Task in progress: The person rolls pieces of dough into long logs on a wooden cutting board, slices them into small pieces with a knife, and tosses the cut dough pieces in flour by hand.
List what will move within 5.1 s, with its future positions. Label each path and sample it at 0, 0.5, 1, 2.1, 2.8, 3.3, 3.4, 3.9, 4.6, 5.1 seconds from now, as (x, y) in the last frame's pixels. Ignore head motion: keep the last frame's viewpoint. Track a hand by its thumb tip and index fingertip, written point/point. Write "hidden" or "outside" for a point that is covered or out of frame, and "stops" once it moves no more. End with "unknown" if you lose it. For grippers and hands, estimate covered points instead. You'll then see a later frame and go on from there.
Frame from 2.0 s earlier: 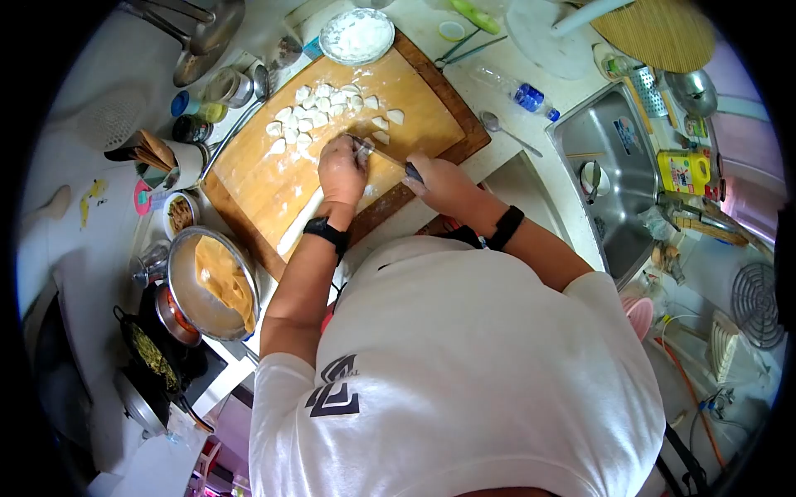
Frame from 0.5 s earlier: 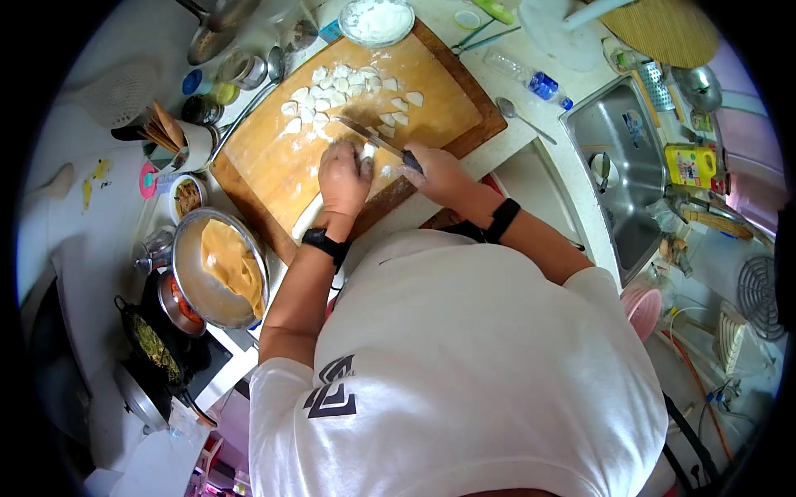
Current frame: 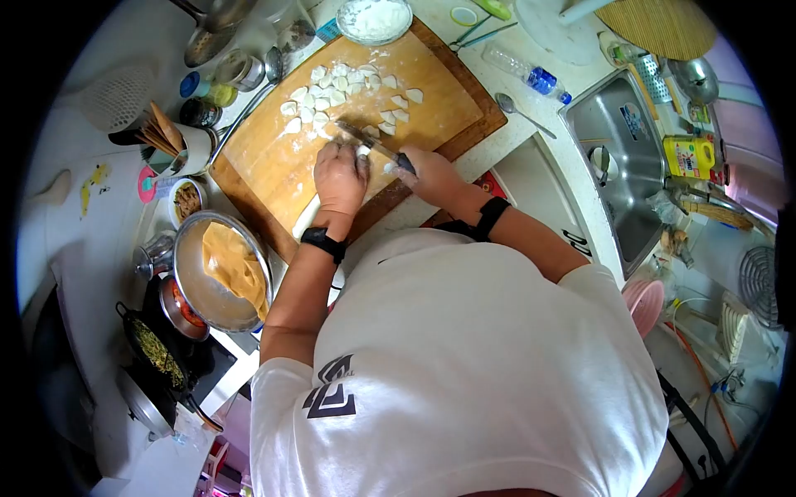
black-handled kitchen knife: (376, 145) (363, 150) (361, 164) (345, 178) (333, 184) (344, 153) (346, 159) (336, 163) (328, 176) (322, 181)
long white dough log: (320, 201) (316, 202) (316, 208) (310, 216) (311, 210) (331, 182) (332, 183) (326, 186) (328, 193) (320, 204)
left hand: (362, 158)/(352, 150) (355, 162)/(345, 157) (356, 171)/(349, 166) (343, 189)/(333, 181) (327, 199)/(314, 193) (340, 173)/(326, 171) (341, 176)/(326, 174) (328, 185)/(315, 183) (333, 197)/(321, 197) (322, 202)/(310, 199)
right hand: (393, 171)/(403, 160) (385, 177)/(393, 163) (385, 189)/(393, 176) (371, 202)/(380, 190) (359, 195)/(365, 182) (375, 164)/(377, 147) (377, 170)/(379, 154) (365, 173)/(366, 160) (361, 183)/(363, 169) (356, 190)/(358, 176)

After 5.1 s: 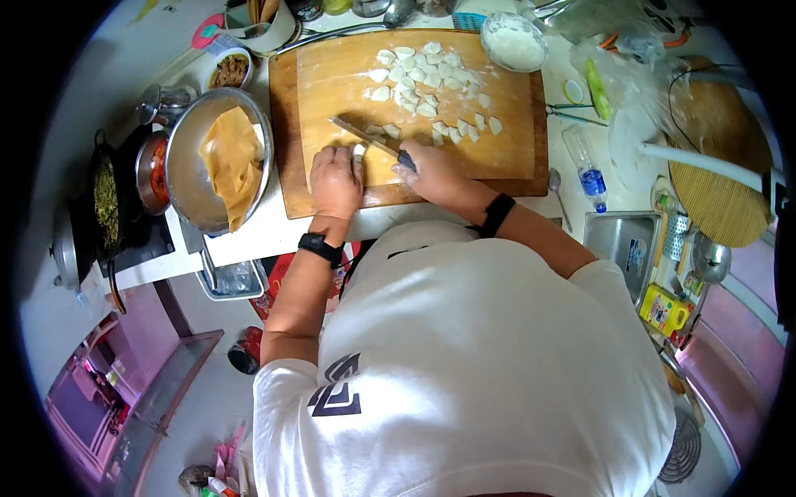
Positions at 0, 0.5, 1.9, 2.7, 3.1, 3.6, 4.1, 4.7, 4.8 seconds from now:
black-handled kitchen knife: (373, 140) (358, 150) (351, 154) (352, 169) (344, 170) (545, 137) (530, 122) stops
long white dough log: (356, 159) (349, 162) (346, 165) (339, 173) (337, 179) hidden hidden hidden hidden
left hand: (358, 159)/(350, 149) (354, 166)/(341, 159) (349, 168)/(339, 160) (341, 179)/(331, 173) (336, 179)/(329, 178) (331, 122)/(322, 124) (330, 123)/(326, 117) stops
right hand: (397, 169)/(406, 158) (383, 171)/(393, 160) (383, 172)/(390, 160) (380, 189)/(390, 175) (371, 189)/(379, 172) (535, 169)/(544, 152) (525, 89)/(534, 80) (501, 37)/(504, 28) (472, 60)/(472, 52)

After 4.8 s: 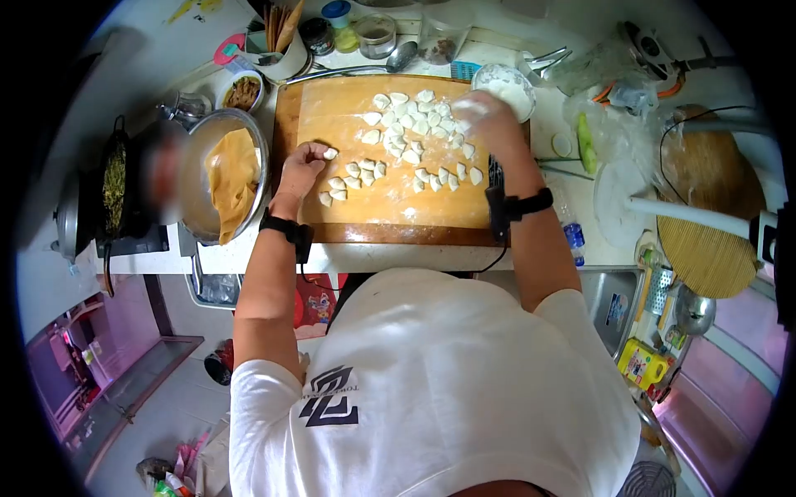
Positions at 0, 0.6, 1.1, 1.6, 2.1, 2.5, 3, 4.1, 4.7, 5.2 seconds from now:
pile of small white dough pieces: (414, 130) (397, 149) (406, 146) (402, 140) (399, 145) (405, 148) (400, 142) (410, 143) stops
left hand: (320, 162)/(325, 152) (331, 196)/(324, 166) (358, 171)/(357, 136) (399, 191)/(399, 152) (399, 130)/(388, 95) (397, 157)/(399, 129) (372, 163)/(377, 139) (365, 164)/(370, 141) (352, 188)/(350, 181) (363, 194)/(363, 184)
right hand: (456, 112)/(457, 103) (446, 145)/(445, 140) (416, 202)/(416, 166) (418, 194)/(415, 157) (408, 199)/(396, 171) (426, 150)/(425, 119) (427, 167)/(426, 147) (448, 180)/(443, 168) (472, 421)/(450, 394) (459, 391)/(437, 362)

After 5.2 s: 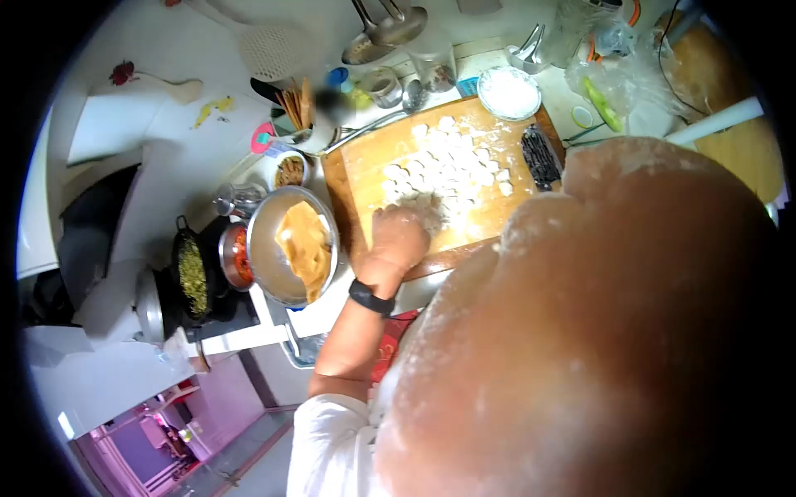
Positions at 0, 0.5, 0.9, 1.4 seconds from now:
left hand: (423, 224)/(421, 216) (433, 223)/(434, 220) (429, 219)/(432, 214) (431, 204)/(431, 195)
right hand: (550, 371)/(524, 348) (528, 369)/(493, 340) (547, 377)/(503, 343) (550, 326)/(494, 278)

